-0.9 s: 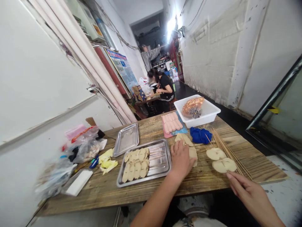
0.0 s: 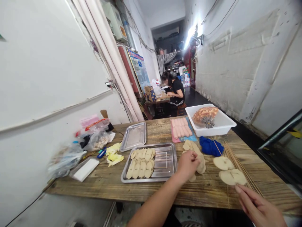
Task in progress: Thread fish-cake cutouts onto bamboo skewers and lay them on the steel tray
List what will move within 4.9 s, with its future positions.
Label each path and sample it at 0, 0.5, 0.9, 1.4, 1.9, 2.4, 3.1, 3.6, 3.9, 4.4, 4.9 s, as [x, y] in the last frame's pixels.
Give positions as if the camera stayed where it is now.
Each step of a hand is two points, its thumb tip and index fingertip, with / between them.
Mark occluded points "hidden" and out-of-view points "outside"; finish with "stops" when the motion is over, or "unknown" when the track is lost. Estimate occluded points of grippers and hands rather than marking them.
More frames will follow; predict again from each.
bamboo skewer with fish-cake cutouts: [225, 177] [213, 182] [211, 185] [209, 190] [210, 189] [210, 187] [210, 185] [208, 184] [209, 183] [210, 183] [208, 179]
beige fish-cake cutout: [195, 156] [188, 154] [187, 153] [188, 153] [189, 154] [191, 154] [192, 154] [194, 154] [196, 154] [197, 154] [199, 154]
left hand: [200, 161]/[198, 159] [190, 152]/[185, 151] [185, 150]/[181, 149] [186, 149]/[182, 148] [189, 151]/[183, 149] [192, 152]/[186, 148] [190, 152]/[187, 149] [191, 153]/[189, 150] [192, 153]/[190, 150] [193, 152]/[191, 151] [196, 154]/[193, 153]

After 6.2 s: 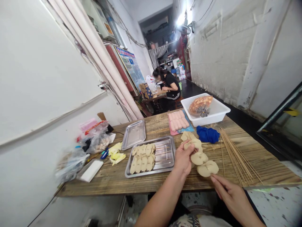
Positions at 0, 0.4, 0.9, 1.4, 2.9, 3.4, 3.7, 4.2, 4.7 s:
left hand: [195, 144]/[190, 140] [193, 142]/[192, 143] [195, 146]/[195, 144] [195, 146]/[195, 145] [203, 155]/[203, 152] [202, 156]/[201, 153] [199, 154]/[199, 150] [188, 145]/[194, 144] [189, 145]/[191, 143]
right hand: [212, 180]/[206, 176] [210, 181]/[205, 178] [212, 178]/[207, 174] [211, 179]/[206, 175] [213, 175]/[209, 173] [212, 175]/[207, 174] [210, 173]/[206, 171] [207, 176]/[203, 174] [207, 176]/[204, 174]

